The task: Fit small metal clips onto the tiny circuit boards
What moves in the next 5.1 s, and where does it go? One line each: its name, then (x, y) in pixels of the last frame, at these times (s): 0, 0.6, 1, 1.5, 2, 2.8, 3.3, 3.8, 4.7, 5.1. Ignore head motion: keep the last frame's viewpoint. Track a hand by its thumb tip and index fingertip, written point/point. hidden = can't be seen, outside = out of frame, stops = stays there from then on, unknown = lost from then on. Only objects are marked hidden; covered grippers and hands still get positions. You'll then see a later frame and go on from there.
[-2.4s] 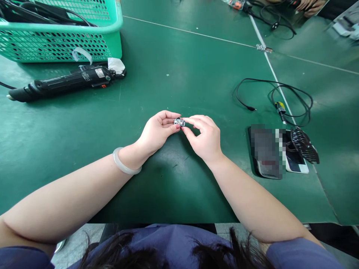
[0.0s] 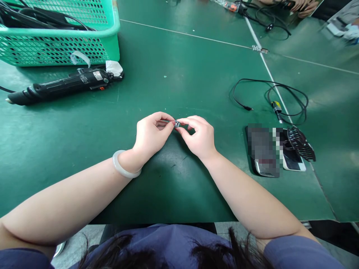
tiny grey circuit board: (177, 124) (176, 126) (177, 123) (177, 119) (176, 120) (104, 130) (58, 145) (47, 142) (166, 114) (171, 114)
left hand: (174, 123)/(175, 122) (174, 124)/(173, 124) (175, 122)/(173, 116) (174, 129)/(171, 106) (175, 119)/(173, 107) (112, 132)/(115, 128) (69, 148)/(69, 148) (69, 141)/(68, 133) (168, 110)/(171, 106) (175, 118)/(176, 111)
right hand: (177, 126)/(176, 123) (176, 128)/(175, 124) (178, 126)/(176, 123) (180, 123)/(177, 117) (177, 124)/(176, 120) (176, 126)/(177, 121) (178, 125)/(177, 121) (181, 123)/(177, 122) (181, 127)/(175, 123) (186, 122)/(182, 123)

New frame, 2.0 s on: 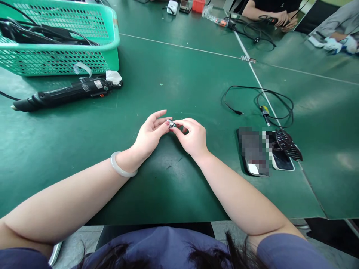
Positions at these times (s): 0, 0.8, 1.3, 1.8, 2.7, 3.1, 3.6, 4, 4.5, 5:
tiny grey circuit board: (171, 124) (104, 134) (60, 148) (50, 146) (161, 118) (167, 119) (174, 126) stops
left hand: (169, 123)/(168, 112) (111, 136)/(114, 132) (71, 151)/(70, 150) (71, 145)/(70, 137) (163, 115)/(166, 112) (170, 122)/(171, 116) (179, 132)/(178, 121) (178, 132)/(179, 122) stops
right hand: (172, 127)/(171, 124) (171, 129)/(172, 125) (173, 128)/(172, 125) (175, 127)/(172, 126) (177, 130)/(171, 127) (180, 126)/(176, 127) (177, 125)/(177, 128) stops

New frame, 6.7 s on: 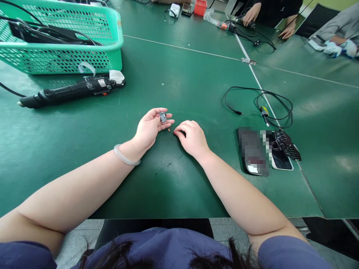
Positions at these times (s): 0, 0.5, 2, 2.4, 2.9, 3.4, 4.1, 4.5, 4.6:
tiny grey circuit board: (163, 117) (173, 122) (166, 115) (176, 125) (178, 129) (173, 119) (170, 117) (172, 120) (173, 120)
left hand: (161, 115)/(166, 111) (173, 117)/(171, 117) (170, 116)/(168, 112) (182, 126)/(178, 123) (185, 133)/(180, 130) (175, 120)/(175, 118) (173, 117)/(171, 116) (178, 123)/(174, 119) (178, 123)/(174, 119)
right hand: (175, 131)/(174, 134) (181, 125)/(177, 125) (176, 133)/(176, 135) (185, 124)/(179, 128) (182, 126)/(176, 132) (185, 123)/(178, 124) (181, 120)/(176, 122) stops

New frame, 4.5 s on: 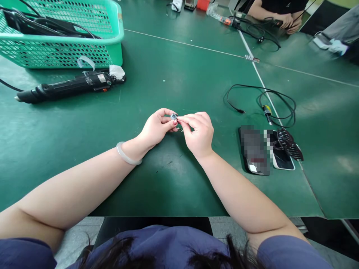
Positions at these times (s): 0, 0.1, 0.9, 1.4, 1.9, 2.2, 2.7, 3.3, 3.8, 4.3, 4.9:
tiny grey circuit board: (174, 117) (174, 117) (168, 109) (173, 116) (177, 120) (177, 121) (178, 123) (177, 122) (173, 117) (175, 119) (179, 121)
left hand: (179, 120)/(175, 116) (180, 121)/(175, 116) (169, 110)/(170, 107) (177, 117)/(171, 113) (180, 125)/(175, 118) (181, 126)/(176, 119) (181, 127)/(177, 121) (181, 125)/(176, 119) (177, 117)/(172, 114) (181, 120)/(175, 116) (183, 123)/(179, 119)
right hand: (181, 119)/(176, 120) (181, 119)/(176, 120) (186, 123)/(182, 120) (182, 129)/(181, 131) (181, 123)/(181, 126) (181, 124)/(181, 126) (181, 123)/(181, 126) (183, 121)/(181, 124) (185, 123)/(183, 121) (175, 128)/(181, 126) (179, 126)/(182, 125)

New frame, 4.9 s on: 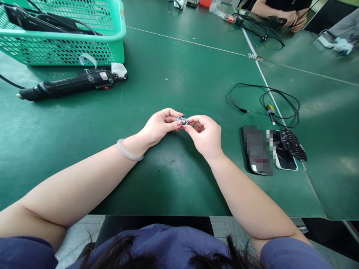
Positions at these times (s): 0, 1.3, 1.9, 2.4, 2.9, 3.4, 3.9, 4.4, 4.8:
left hand: (186, 122)/(181, 118) (184, 120)/(179, 119) (182, 121)/(180, 116) (184, 128)/(183, 121) (184, 128)/(183, 121) (184, 125)/(182, 119) (180, 122)/(179, 110) (178, 125)/(180, 109) (181, 118)/(180, 110)
right hand: (182, 125)/(185, 124) (189, 124)/(187, 126) (194, 122)/(193, 124) (187, 124)/(186, 125) (186, 124)/(186, 126) (184, 127)/(184, 121) (181, 120)/(178, 115) stops

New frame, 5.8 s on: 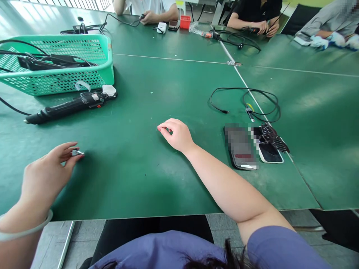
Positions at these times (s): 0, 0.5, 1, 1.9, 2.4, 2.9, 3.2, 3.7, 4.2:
tiny grey circuit board: (76, 152) hidden hidden (148, 122) (154, 127) (160, 131) stops
right hand: (160, 127)/(158, 130) (160, 129)/(157, 132) (161, 129)/(158, 132) (168, 138)/(162, 137) (165, 132)/(164, 131) (165, 130)/(162, 125) (164, 129)/(165, 123) stops

